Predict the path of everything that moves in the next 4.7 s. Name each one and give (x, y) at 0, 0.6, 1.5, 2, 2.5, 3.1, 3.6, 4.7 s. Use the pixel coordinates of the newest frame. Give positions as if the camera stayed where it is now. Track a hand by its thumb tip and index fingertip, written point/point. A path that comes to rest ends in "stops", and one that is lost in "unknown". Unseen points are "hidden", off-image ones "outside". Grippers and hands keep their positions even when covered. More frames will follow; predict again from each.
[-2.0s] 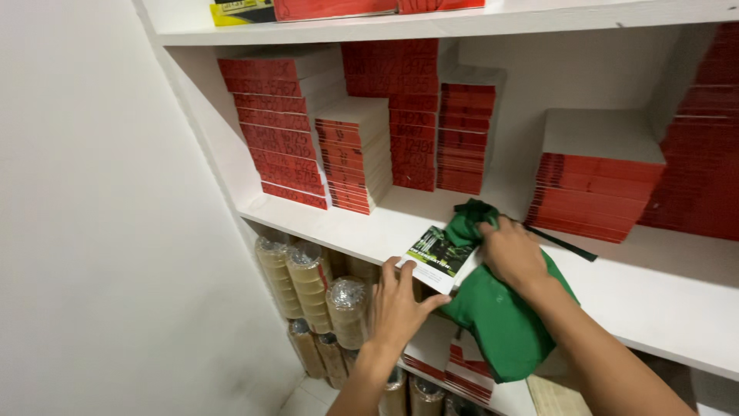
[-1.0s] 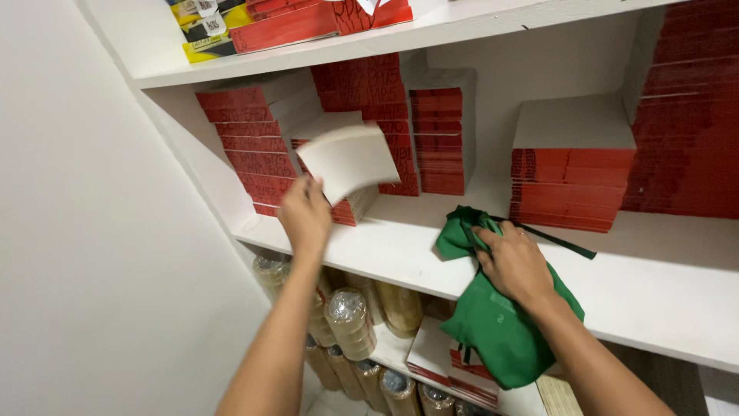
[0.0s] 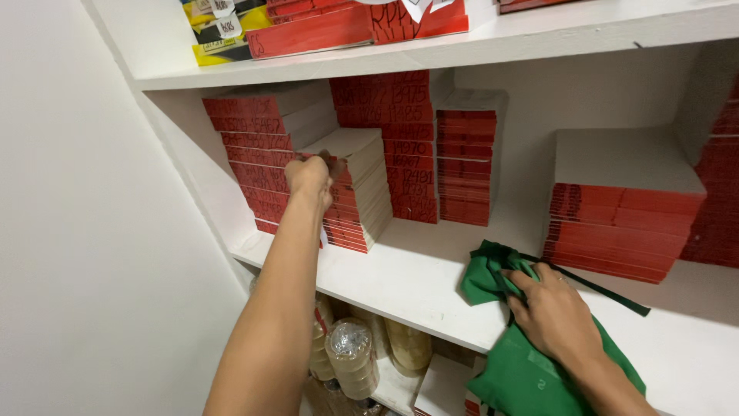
green cloth bag: (538, 352) (539, 358) (542, 364) (582, 379) (604, 385) (600, 386) (586, 376) (528, 409)
white booklet with red spine: (446, 387) (446, 387) (446, 387) (446, 387) (446, 387) (433, 410) (392, 414) (488, 299)
left hand: (317, 171)/(317, 158) (346, 154)/(305, 156) (356, 174)/(333, 188) outside/(435, 398) outside/(430, 395) outside/(412, 401) outside (468, 370)/(430, 298)
right hand: (512, 299)/(508, 271) (511, 302)/(507, 275) (515, 303)/(512, 273) (558, 319)/(556, 287) (573, 316)/(577, 291) (573, 322)/(577, 295) (565, 316)/(567, 285) (479, 354)/(454, 327)

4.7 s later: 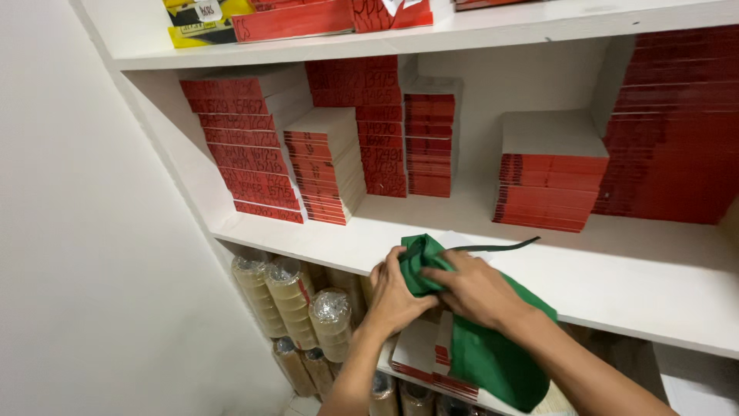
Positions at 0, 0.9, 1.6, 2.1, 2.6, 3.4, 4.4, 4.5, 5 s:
green cloth bag: (485, 329) (484, 297) (512, 293) (512, 297) (494, 318) (471, 306) (490, 303) stops
white booklet with red spine: (453, 245) (436, 267) (438, 244) (440, 265) (440, 263) (426, 272) (441, 264) (438, 260) (368, 173)
left hand: (438, 303)/(405, 250) (442, 297)/(409, 257) (408, 250)/(409, 249) (424, 278)/(392, 259) (447, 299)/(397, 254) (441, 300)/(399, 258) (422, 289)/(420, 276) (413, 285)/(416, 274) (335, 184)/(333, 197)
right hand: (446, 293)/(426, 273) (460, 250)/(457, 235) (513, 233)/(518, 222) (507, 239)/(505, 219) (449, 285)/(428, 269) (440, 258)/(434, 244) (485, 255)/(485, 239) stops

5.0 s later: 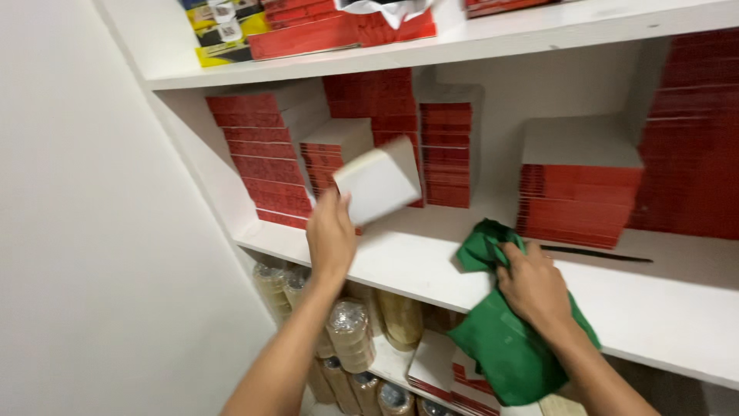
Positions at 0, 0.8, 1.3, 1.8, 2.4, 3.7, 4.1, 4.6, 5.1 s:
green cloth bag: (514, 321) (509, 305) (511, 308) (511, 310) (543, 325) (569, 328) (559, 325) (562, 320) (550, 326)
white booklet with red spine: (378, 183) (334, 134) (338, 128) (339, 127) hidden hidden hidden (339, 132) (339, 132)
white booklet with red spine: (434, 361) (434, 361) (434, 361) (434, 361) (434, 361) (433, 361) (407, 379) (474, 309) (472, 287)
left hand: (345, 194)/(343, 207) (324, 140)/(290, 154) (352, 146)/(323, 137) (347, 139)/(323, 134) (427, 368)/(434, 358) (445, 392)/(418, 356) (420, 415)/(401, 367) (456, 374)/(427, 332) (475, 329)/(443, 269)
right hand: (502, 270)/(501, 250) (500, 268)/(510, 249) (503, 265)/(507, 247) (503, 267)/(508, 246) (526, 270)/(539, 257) (545, 270)/(557, 248) (538, 269)/(553, 247) (558, 262)/(568, 248) (526, 280)/(523, 254)

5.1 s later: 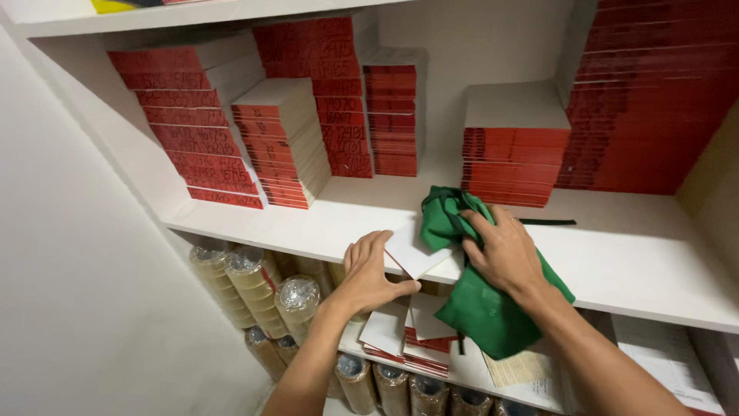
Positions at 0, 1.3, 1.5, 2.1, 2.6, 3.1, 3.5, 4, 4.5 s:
green cloth bag: (490, 280) (449, 280) (469, 283) (478, 272) (481, 276) (472, 292) (453, 288) (450, 301) (457, 306)
white booklet with red spine: (418, 248) (401, 249) (414, 245) (416, 221) (414, 246) (403, 251) (401, 254) (407, 255) (418, 243)
left hand: (422, 289)/(390, 235) (408, 280)/(377, 241) (414, 280)/(385, 245) (380, 224)/(381, 223) (398, 253)/(364, 231) (416, 277)/(367, 235) (416, 280)/(368, 242) (411, 286)/(368, 239) (410, 284)/(370, 237)
right hand: (468, 239)/(464, 215) (425, 232)/(422, 218) (455, 231)/(457, 214) (494, 208)/(499, 199) (464, 226)/(463, 200) (437, 259)/(430, 242) (425, 244)/(419, 226) (411, 263)/(400, 246) (414, 277)/(402, 259)

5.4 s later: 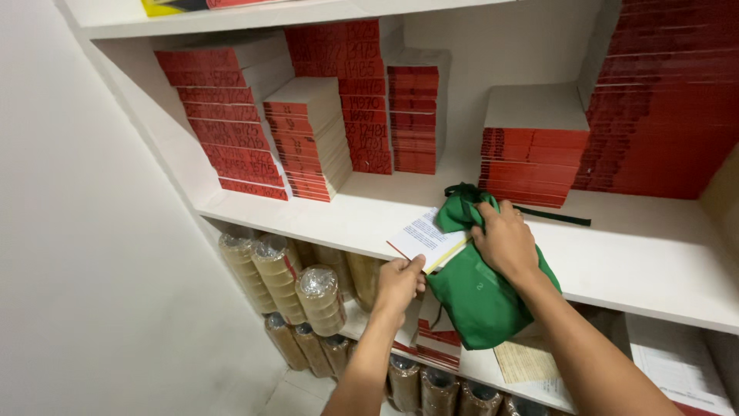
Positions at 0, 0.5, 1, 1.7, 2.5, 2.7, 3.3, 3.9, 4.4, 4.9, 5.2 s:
green cloth bag: (483, 275) (487, 280) (482, 262) (478, 242) (479, 240) (479, 240) (480, 241) (492, 286) (497, 273) (505, 277) (501, 270)
white booklet with red spine: (427, 239) (357, 189) (327, 55) (303, 85) (295, 85) (294, 84) (297, 85) hidden hidden hidden hidden
white booklet with red spine: (408, 328) (408, 328) (408, 328) (408, 328) (408, 328) (408, 328) (408, 328) (408, 328) (408, 328) (401, 317) (386, 320)
left hand: (423, 259)/(422, 271) (338, 202)/(337, 215) (279, 73)/(288, 67) (283, 123)/(278, 114) (305, 99)/(297, 96) (306, 100)/(292, 90) (311, 104)/(276, 100) (342, 274)/(337, 259) (411, 349)/(384, 326) (410, 346)/(386, 326) (379, 343)/(370, 353)
right hand: (477, 231)/(479, 210) (474, 236)/(474, 214) (471, 235)/(479, 214) (474, 235)/(486, 216) (477, 236)/(487, 215) (477, 234)/(485, 214) (476, 235)/(487, 216) (474, 240)/(487, 223) (474, 228)/(484, 204) (486, 217)/(506, 208) (479, 221)/(491, 200)

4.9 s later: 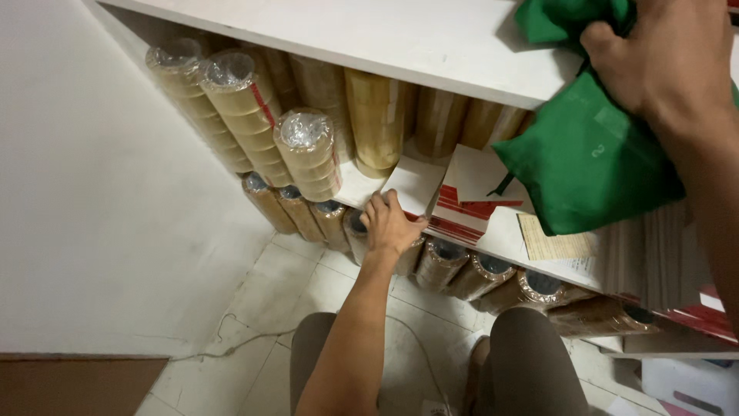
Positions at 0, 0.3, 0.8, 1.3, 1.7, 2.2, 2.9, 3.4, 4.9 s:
green cloth bag: (595, 133) (596, 120) (602, 109) (582, 131) (547, 124) (545, 136) (607, 99) (598, 105) (538, 133)
white booklet with red spine: (412, 187) (401, 191) (428, 19) (521, 66) (502, 51) (497, 63) (541, 11) (497, 63) (485, 74)
left hand: (424, 220)/(394, 196) (395, 217)/(379, 227) (453, 110)/(391, 108) (548, 96)/(487, 18) (523, 94)/(469, 24) (523, 99)/(468, 18) outside/(476, 46) (445, 69)/(430, 60) (502, 117)/(445, 52)
right hand: (598, 26)/(640, 8) (591, 28)/outside (639, 11)/outside (555, 79)/(563, 44) (541, 51)/(542, 16) (506, 60)/(501, 27) outside (586, 23)/outside (516, 45)/(521, 19)

